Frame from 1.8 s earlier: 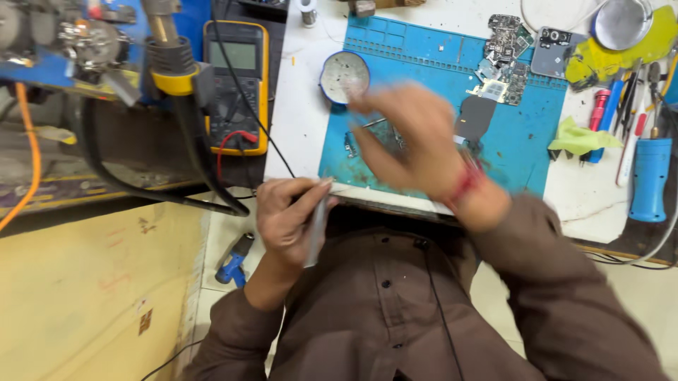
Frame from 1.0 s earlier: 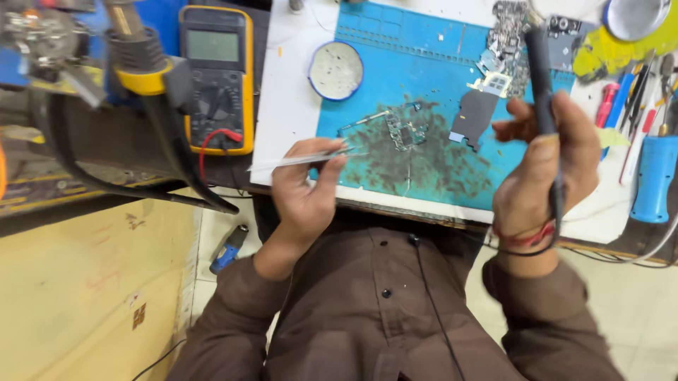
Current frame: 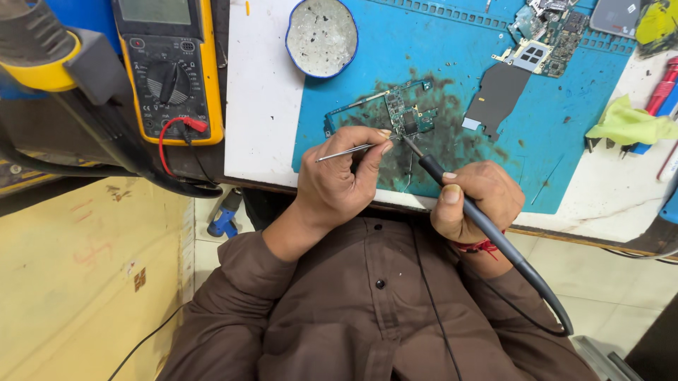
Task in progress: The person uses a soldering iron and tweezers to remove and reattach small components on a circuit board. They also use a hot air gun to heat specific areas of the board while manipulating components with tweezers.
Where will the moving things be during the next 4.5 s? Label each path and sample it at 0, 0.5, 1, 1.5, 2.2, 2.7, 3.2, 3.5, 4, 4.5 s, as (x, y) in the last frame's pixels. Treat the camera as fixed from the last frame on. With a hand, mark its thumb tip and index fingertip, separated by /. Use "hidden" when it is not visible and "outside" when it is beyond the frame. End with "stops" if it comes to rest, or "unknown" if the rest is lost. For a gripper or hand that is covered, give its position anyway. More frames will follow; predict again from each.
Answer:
grey-handled soldering iron: (468, 205) (466, 205) (462, 204) (462, 190) (457, 210) stops
right hand: (449, 179)/(455, 177) (449, 180)/(455, 178) (449, 183)/(456, 177) (432, 170)/(459, 156) (432, 178)/(437, 174) stops

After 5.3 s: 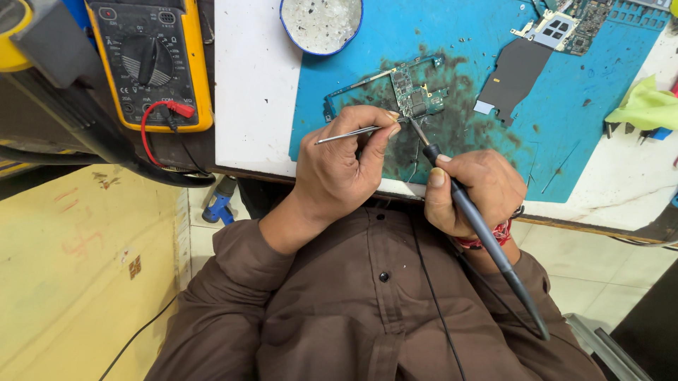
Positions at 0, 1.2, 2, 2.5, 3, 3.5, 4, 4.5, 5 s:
grey-handled soldering iron: (463, 200) (464, 200) (464, 201) (473, 189) (477, 188) (469, 198) stops
right hand: (438, 162)/(446, 162) (439, 161)/(447, 162) (440, 162)/(448, 162) (449, 162)/(464, 151) (441, 158)/(458, 148) (442, 165)/(450, 162) stops

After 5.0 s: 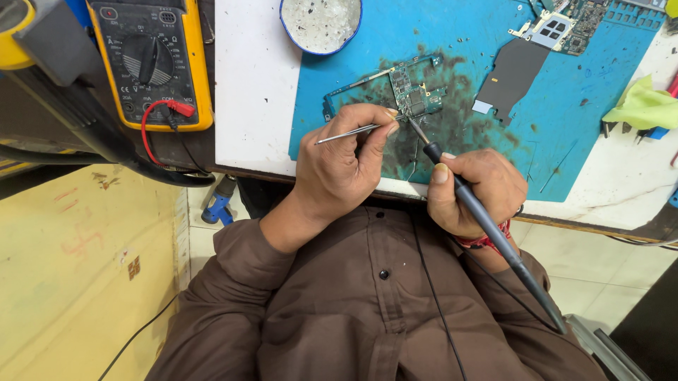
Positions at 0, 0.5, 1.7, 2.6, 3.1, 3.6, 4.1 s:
metal tweezers: (359, 130) (359, 130) (340, 143) (318, 111) (366, 93) stops
grey-handled soldering iron: (467, 196) (468, 195) (469, 176) (481, 144) (498, 177) (493, 175) (491, 174)
left hand: (391, 126)/(382, 117) (392, 125)/(382, 118) (384, 134)/(368, 122) (356, 111)/(345, 94) (400, 94)/(391, 89) stops
right hand: (440, 161)/(450, 162) (437, 157)/(452, 159) (446, 145)/(452, 131) (446, 113)/(475, 75) (466, 138)/(467, 142) (458, 135)/(462, 141) (459, 134)/(463, 141)

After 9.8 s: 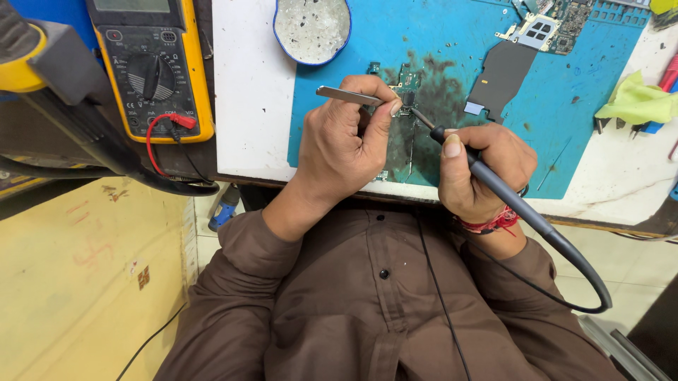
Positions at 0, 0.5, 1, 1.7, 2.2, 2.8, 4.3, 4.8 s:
metal tweezers: (361, 99) (358, 98) (359, 98) (359, 98) (360, 99) (359, 99) (360, 98) (333, 94)
left hand: (397, 101)/(384, 96) (395, 100)/(383, 95) (395, 100)/(384, 97) (396, 99)/(385, 96) (396, 100)/(385, 98) (395, 100)/(385, 98) (396, 99)/(385, 96) (373, 91)/(363, 81)

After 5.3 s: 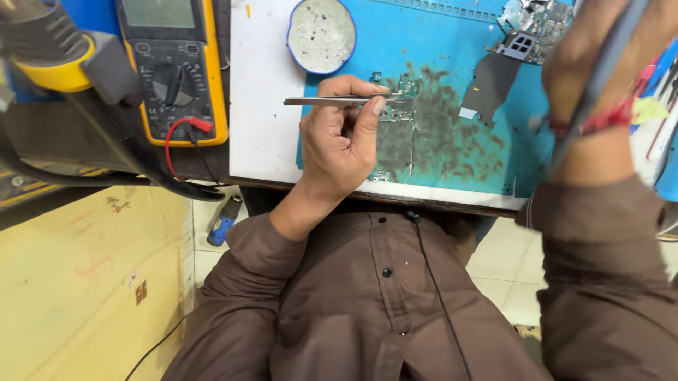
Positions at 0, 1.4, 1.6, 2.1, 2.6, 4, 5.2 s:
metal tweezers: (341, 102) (364, 106) stops
left hand: (379, 101)/(372, 92) (398, 109)/(387, 106) stops

